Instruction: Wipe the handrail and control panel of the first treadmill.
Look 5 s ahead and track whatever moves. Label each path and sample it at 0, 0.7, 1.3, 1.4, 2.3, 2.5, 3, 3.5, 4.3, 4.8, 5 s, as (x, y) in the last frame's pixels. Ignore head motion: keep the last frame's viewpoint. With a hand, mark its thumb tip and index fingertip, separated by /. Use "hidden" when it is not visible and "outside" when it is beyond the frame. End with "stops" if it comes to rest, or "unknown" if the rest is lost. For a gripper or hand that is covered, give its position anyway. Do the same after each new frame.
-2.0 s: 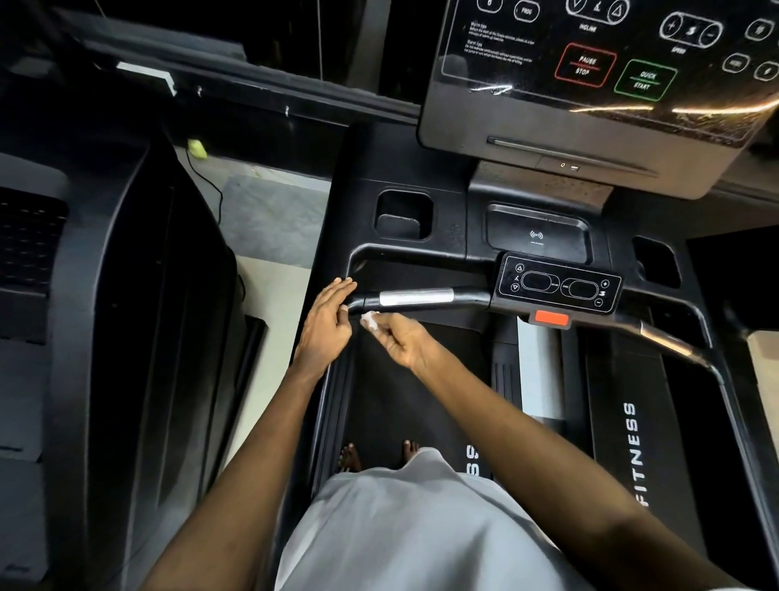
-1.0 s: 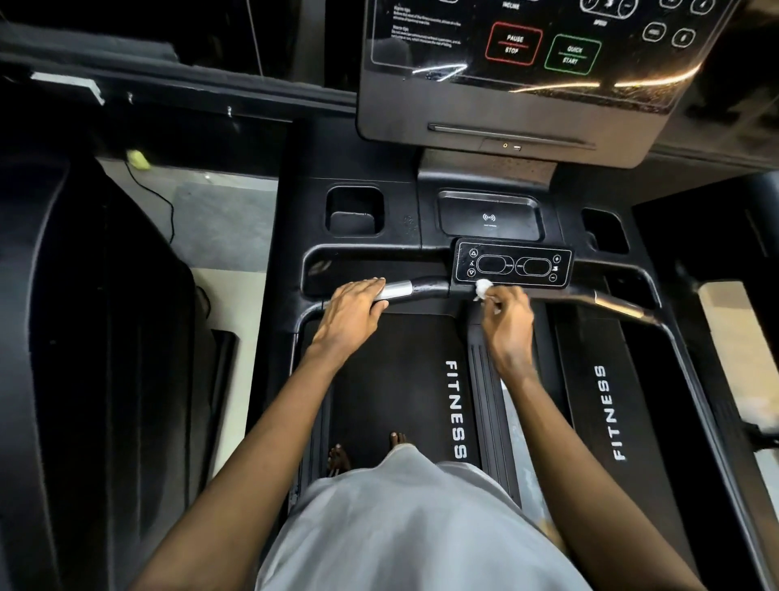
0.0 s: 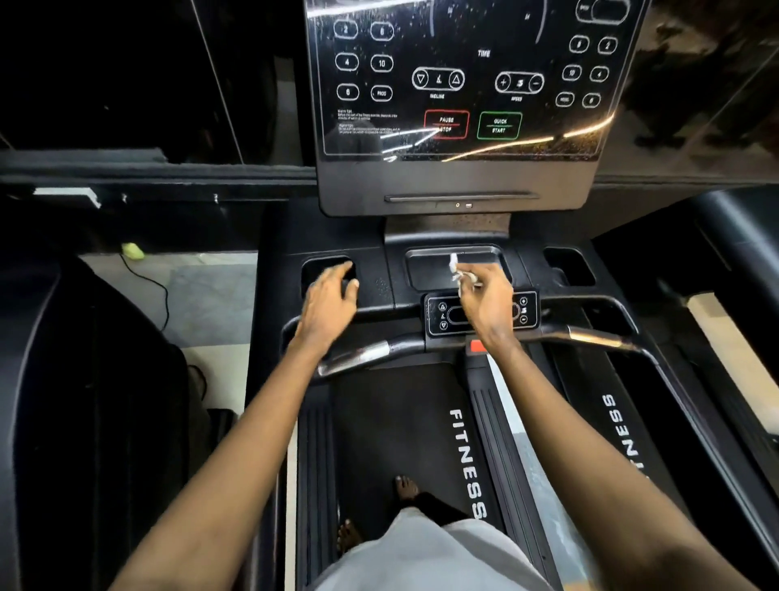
small white wipe: (456, 267) (448, 80) (361, 190) (347, 203) (363, 199) (377, 155) (337, 169) (339, 141) (320, 66) outside outside
left hand: (351, 284)/(346, 266) (330, 131)/(303, 94) (317, 125)/(306, 104) (317, 126)/(306, 111) (320, 155)/(310, 134) (319, 157)/(310, 134) (307, 168)/(309, 143) (307, 157)/(307, 140) (318, 123)/(304, 89) (320, 80)/(298, 34) (321, 78)/(297, 31)
right hand: (467, 280)/(457, 269) (446, 123)/(450, 79) (372, 229)/(367, 197) (363, 241)/(357, 207) (363, 241)/(370, 200) (364, 203)/(377, 167) (345, 210)/(342, 174) (342, 178)/(344, 139) (339, 62)/(329, 49) outside outside

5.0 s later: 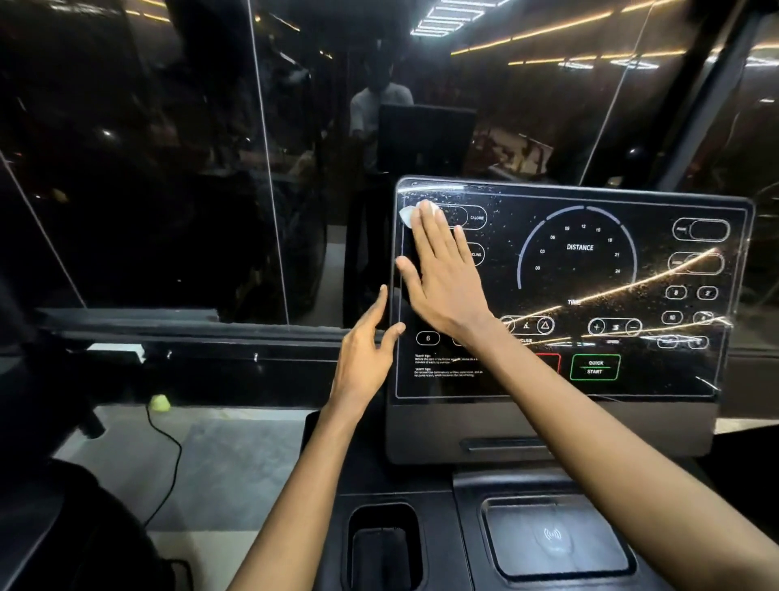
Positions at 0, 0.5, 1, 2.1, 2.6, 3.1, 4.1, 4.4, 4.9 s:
small white wipe: (416, 213) (415, 194) (449, 219) (433, 216) (431, 357) (461, 389) (486, 354) (471, 259) (462, 187)
left hand: (402, 326)/(382, 284) (399, 312)/(382, 273) (402, 308)/(385, 272) (396, 340)/(386, 315) (392, 351)/(385, 324) (394, 353)/(383, 325) (393, 355)/(381, 328) (401, 331)/(383, 303) (406, 269)/(385, 230)
right hand: (406, 259)/(422, 214) (407, 236)/(429, 190) (425, 266)/(454, 221) (423, 263)/(436, 219) (441, 398)/(439, 349) (465, 436)/(465, 386) (479, 393)/(492, 348) (455, 306)/(474, 262) (447, 228)/(473, 192)

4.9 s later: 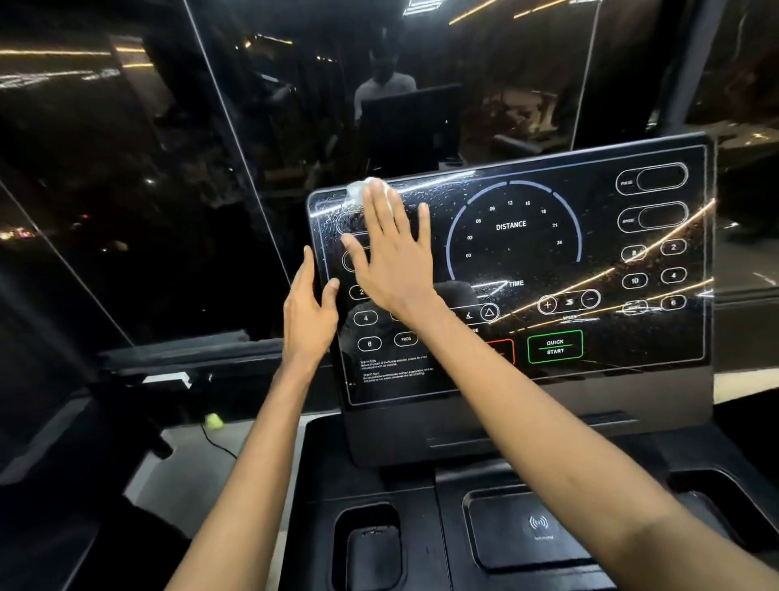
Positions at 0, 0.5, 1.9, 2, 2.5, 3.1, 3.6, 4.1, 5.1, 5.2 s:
small white wipe: (364, 191) (416, 208) (462, 409) (452, 418) (485, 370) (451, 214) (442, 188) (452, 297) (536, 361) (519, 337)
left hand: (334, 280)/(308, 246) (356, 220)/(333, 176) (371, 226)/(341, 179) (372, 226)/(342, 179) (372, 226)/(342, 179) (372, 225)/(342, 178) (374, 226)/(356, 174) (413, 222)/(392, 168) (424, 219)/(407, 168) (423, 219)/(408, 168)
right hand: (356, 235)/(381, 192) (402, 251)/(429, 209) (440, 457)/(467, 412) (433, 468)/(457, 420) (461, 411)/(490, 371) (420, 259)/(455, 219) (419, 232)/(455, 195) (425, 335)/(462, 299) (479, 379)/(535, 359) (464, 360)/(514, 329)

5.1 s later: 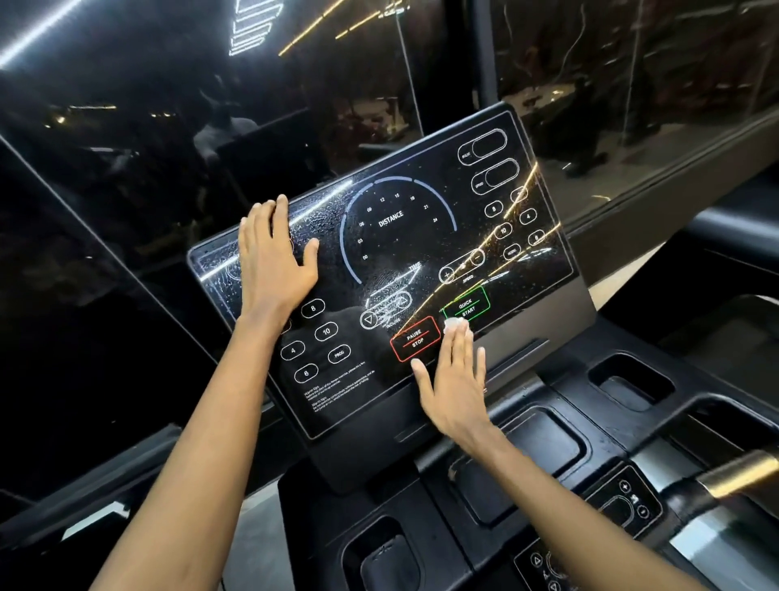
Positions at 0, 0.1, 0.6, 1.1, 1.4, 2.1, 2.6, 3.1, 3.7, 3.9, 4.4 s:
small white wipe: (455, 325) (434, 311) (379, 219) (357, 178) (387, 229) (456, 320) (469, 345) (401, 263) (366, 182) (376, 189) (391, 273)
left hand: (312, 239)/(277, 197) (311, 239)/(278, 197) (310, 239)/(280, 197) (307, 245)/(279, 195) (308, 242)/(277, 195) (327, 231)/(294, 190) (328, 230)/(294, 189) (327, 230)/(297, 188) (329, 230)/(302, 185) (333, 229)/(311, 182) (350, 224)/(320, 179)
right hand: (416, 361)/(454, 325) (397, 350)/(428, 306) (353, 259)/(378, 215) (324, 221)/(345, 178) (357, 265)/(383, 224) (432, 349)/(460, 314) (475, 350)/(470, 340) (410, 259)/(406, 258) (382, 187)/(375, 180) (381, 195)/(373, 188) (400, 277)/(390, 270)

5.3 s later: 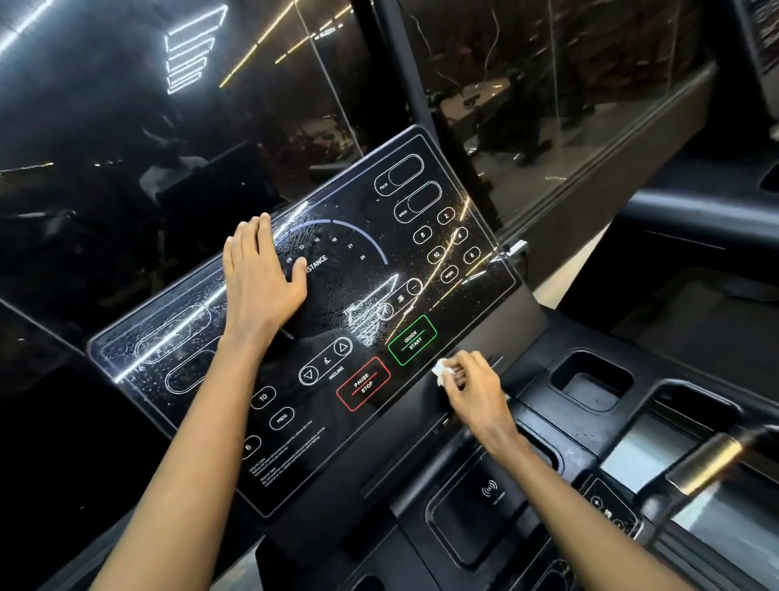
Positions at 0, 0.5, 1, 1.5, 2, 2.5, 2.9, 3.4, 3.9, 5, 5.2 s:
small white wipe: (443, 370) (461, 361) (457, 361) (384, 291) (307, 208) (363, 179) (378, 157) (361, 203) (378, 204) (435, 165) (434, 158)
left hand: (298, 258)/(259, 215) (292, 260)/(259, 217) (293, 258)/(260, 217) (292, 258)/(260, 217) (282, 257)/(257, 217) (309, 232)/(289, 195) (327, 216)/(310, 180) (335, 211)/(318, 177) (338, 208)/(320, 176) (332, 217)/(311, 180) (333, 219)/(316, 177)
right hand: (450, 369)/(448, 370) (464, 361)/(465, 368) (459, 367)/(460, 373) (390, 290)/(389, 293) (309, 212)/(302, 207) (368, 181)/(360, 175) (385, 159)/(373, 157) (375, 209)/(365, 206) (389, 210)/(378, 207) (436, 171)/(424, 166) (439, 163)/(426, 157)

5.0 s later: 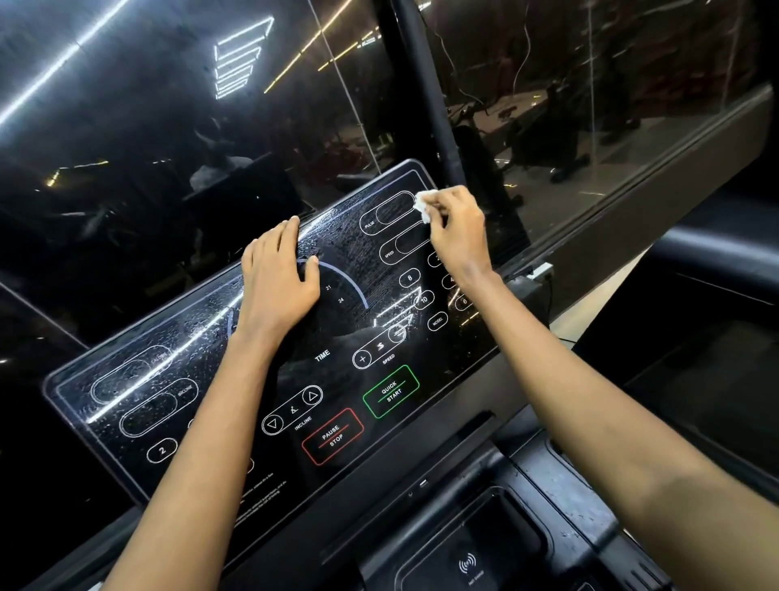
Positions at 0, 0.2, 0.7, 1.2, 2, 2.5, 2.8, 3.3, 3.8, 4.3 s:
small white wipe: (425, 205) (425, 197) (420, 186) (435, 291) (413, 356) (458, 308) (439, 299) (446, 286) (471, 289) (467, 368)
left hand: (309, 257)/(290, 217) (310, 259)/(295, 214) (342, 246)/(312, 207) (341, 253)/(309, 208) (326, 291)/(294, 250) (341, 318)/(314, 283) (342, 324)/(318, 289) (400, 409)/(384, 376) (427, 475)/(418, 423) (426, 473)/(422, 438)
right hand: (426, 211)/(414, 205) (429, 203)/(416, 195) (428, 191)/(417, 187) (443, 293)/(432, 285) (433, 357)/(421, 351) (468, 313)/(456, 306) (453, 301)/(441, 294) (454, 295)/(442, 289) (484, 293)/(472, 288) (473, 372)/(465, 368)

